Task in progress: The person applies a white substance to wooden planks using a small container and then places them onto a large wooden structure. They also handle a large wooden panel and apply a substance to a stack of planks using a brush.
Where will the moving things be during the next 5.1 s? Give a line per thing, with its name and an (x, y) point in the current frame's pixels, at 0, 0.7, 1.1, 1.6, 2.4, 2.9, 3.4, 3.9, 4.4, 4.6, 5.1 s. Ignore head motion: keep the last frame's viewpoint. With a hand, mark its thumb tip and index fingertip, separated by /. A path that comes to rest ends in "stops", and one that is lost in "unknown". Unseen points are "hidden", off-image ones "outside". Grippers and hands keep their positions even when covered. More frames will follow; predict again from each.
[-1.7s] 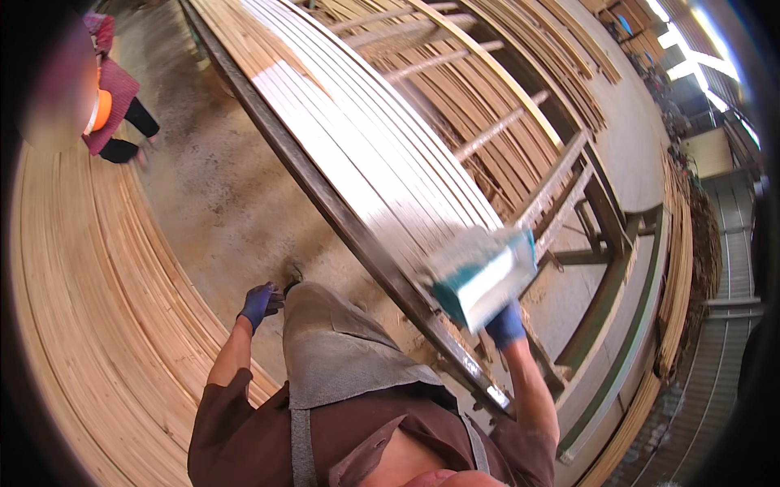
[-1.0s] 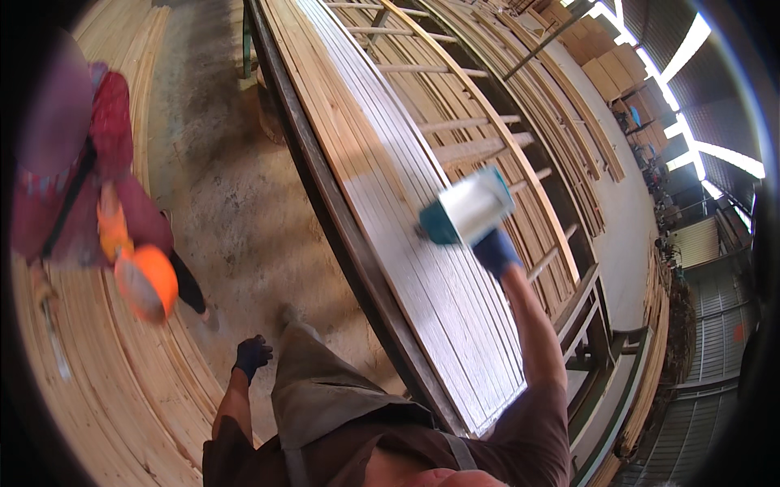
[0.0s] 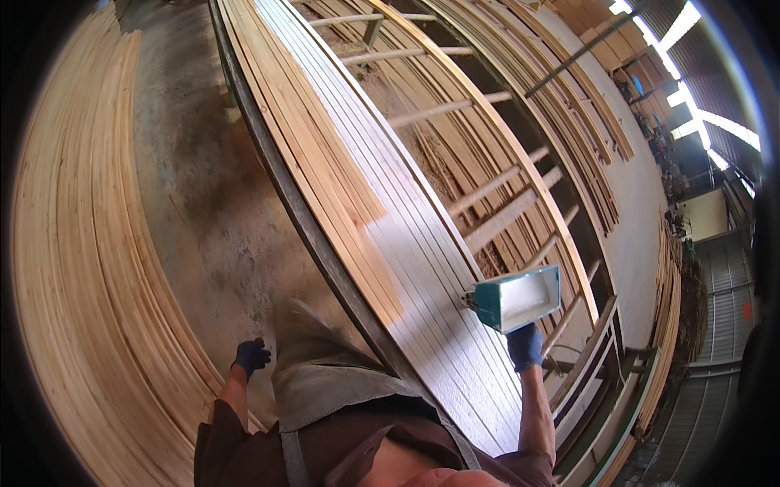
teal glue applicator box: (517, 300) (349, 31) (487, 219) (471, 340) (259, 1) (276, 88) (460, 392) (328, 157) outside outside outside
left hand: (261, 340)/(265, 344) (192, 231)/(199, 239) (210, 277)/(215, 285) (203, 276)/(207, 283) (153, 245)/(160, 250) (167, 223)/(174, 232) (183, 233)/(185, 241) (162, 217)/(164, 224) (145, 141)/(148, 146) (136, 117)/(139, 122) (143, 68)/(147, 71)
right hand: (510, 322)/(512, 319) (350, 51)/(356, 51) (480, 244)/(488, 242) (463, 366)/(469, 364) (259, 9)/(262, 7) (281, 114)/(283, 115) (454, 407)/(454, 402) (311, 181)/(320, 175) outside/(237, 4) outside outside

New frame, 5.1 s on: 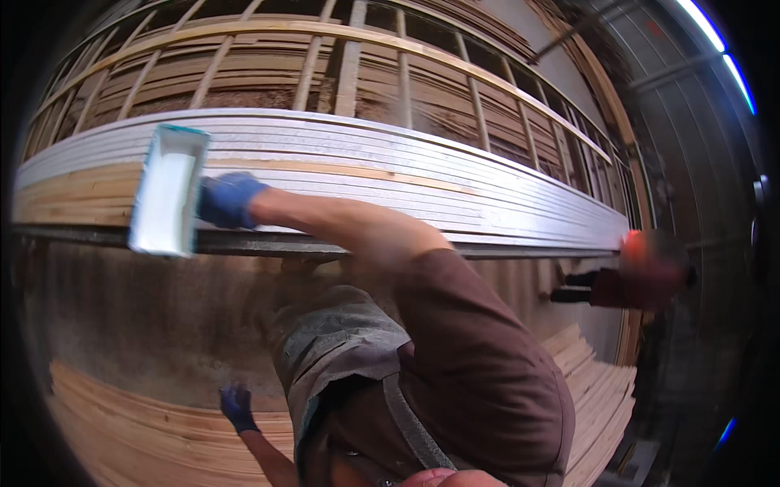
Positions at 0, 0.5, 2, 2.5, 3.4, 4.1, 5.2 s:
teal glue applicator box: (169, 190) (549, 216) hidden hidden (194, 183) hidden hidden
left hand: (228, 383)/(233, 376) (254, 354)/(262, 356) (103, 351)/(109, 346) (55, 322)/(58, 320) (64, 293)/(68, 296) (45, 297)/(50, 298) (36, 314)/(40, 316)
right hand: (214, 206)/(220, 202) (555, 235)/(555, 232) unknown

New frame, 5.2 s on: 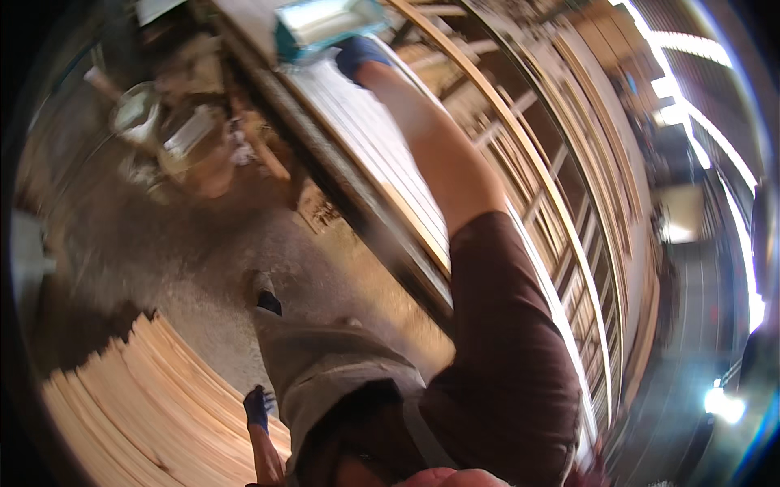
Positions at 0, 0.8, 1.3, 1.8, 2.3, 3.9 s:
teal glue applicator box: (329, 23) (539, 385) (522, 254) (361, 30) (205, 95) hidden
long bare wooden strip: (536, 152) (536, 152) (536, 152) (536, 152) (536, 152) (480, 64)
left hand: (258, 384)/(263, 386) (220, 276)/(224, 283) (215, 280)/(222, 287) (178, 298)/(185, 305) (146, 302)/(157, 307) (124, 157)/(136, 161)
right hand: (343, 58)/(332, 51) (536, 401)/(538, 404) (514, 274)/(514, 275) (361, 55)/(364, 63) (205, 115)/(204, 115) (462, 66)/(466, 70)

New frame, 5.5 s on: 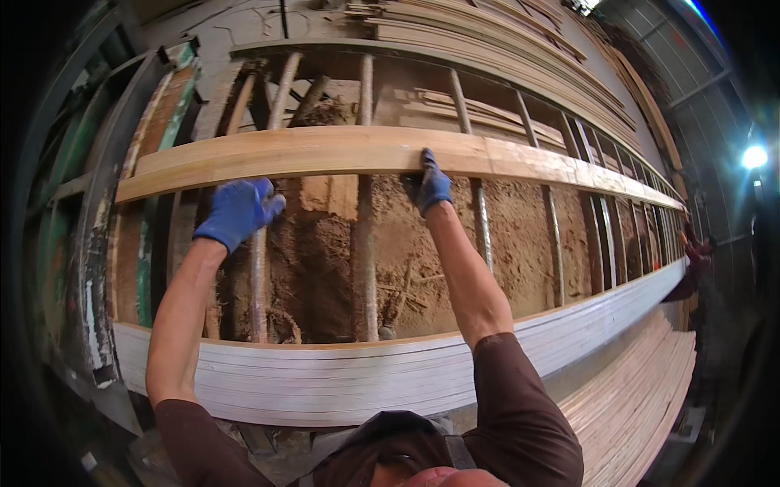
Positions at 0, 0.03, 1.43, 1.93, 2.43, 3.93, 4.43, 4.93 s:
bunch of glued wooden strips: (427, 156) (427, 155) (199, 206) stops
bunch of glued wooden strips: (414, 353) (414, 353) (302, 262) (282, 212) (418, 136) stops
bunch of glued wooden strips: (414, 375) (414, 375) (414, 375) (414, 375) (414, 375) (416, 193) (397, 163) (393, 197)
left hand: (277, 201)/(261, 196) (275, 209)/(259, 204) (277, 293)/(267, 284) (284, 222)/(276, 222) (224, 341)/(199, 315) (263, 312)/(245, 270) (251, 356)/(225, 324) (244, 422)/(212, 409)
right hand: (426, 153)/(419, 159) (428, 153)/(420, 159) (385, 259)/(394, 215) (405, 212)/(418, 197) (419, 251)/(425, 260) (426, 208)/(415, 208) (425, 173)/(417, 168) (435, 226)/(422, 229)

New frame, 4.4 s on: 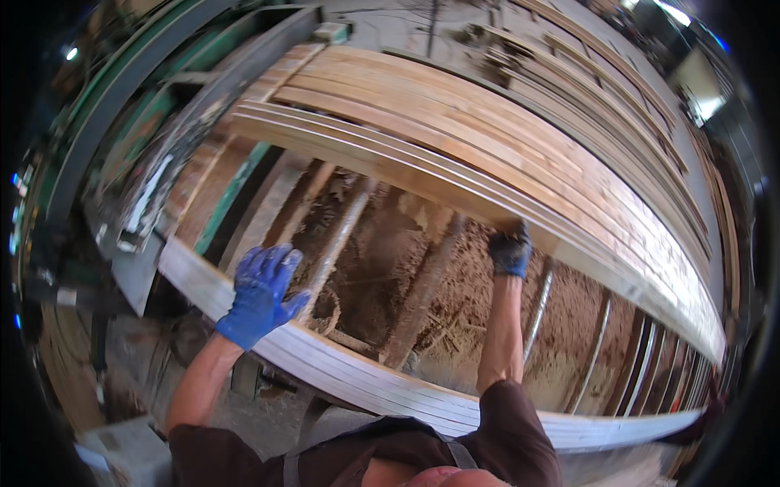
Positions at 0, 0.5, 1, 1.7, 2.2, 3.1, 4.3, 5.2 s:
bunch of glued wooden strips: (500, 205) (483, 234) (478, 248) (536, 215) stops
bunch of glued wooden strips: (372, 390) (372, 390) (372, 390) (372, 390) (421, 312) (515, 279) (425, 271) (425, 271)
single glued wooden strip: hidden hidden hidden hidden hidden hidden (409, 353) (406, 305)
left hand: (303, 294)/(298, 254) (257, 345)/(237, 316) (265, 386)/(260, 380) (335, 396)/(338, 400) (370, 318)/(369, 324) (367, 217)/(392, 217) (341, 332)/(355, 335) (379, 297)/(385, 303)
right hand: (521, 221)/(516, 215) (510, 272)/(497, 270) (496, 297)/(488, 303) (447, 355)/(449, 369) (501, 280)/(509, 284) (491, 288)/(494, 277) (461, 303)/(483, 271) (434, 378)/(429, 373)

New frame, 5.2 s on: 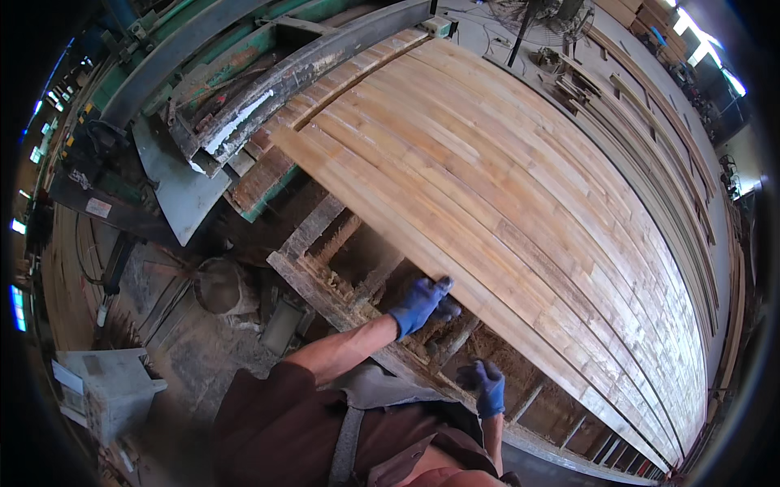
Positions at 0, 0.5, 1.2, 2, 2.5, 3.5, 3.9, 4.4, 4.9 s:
single glued wooden strip: (469, 292) (481, 295) (543, 339) (532, 343) (525, 359) outside stops
left hand: (450, 279)/(451, 287) (449, 270)/(451, 276) (428, 251)/(433, 260) (403, 231)/(411, 240) (415, 268)/(418, 279) (414, 305)/(414, 318) (454, 422)/(448, 427) outside outside
right hand: (479, 365)/(472, 360) (522, 329)/(507, 331) (541, 346)/(527, 343) (524, 337)/(511, 338) (527, 363)/(516, 362) (515, 432)/(509, 419) (436, 469)/(442, 462) outside outside

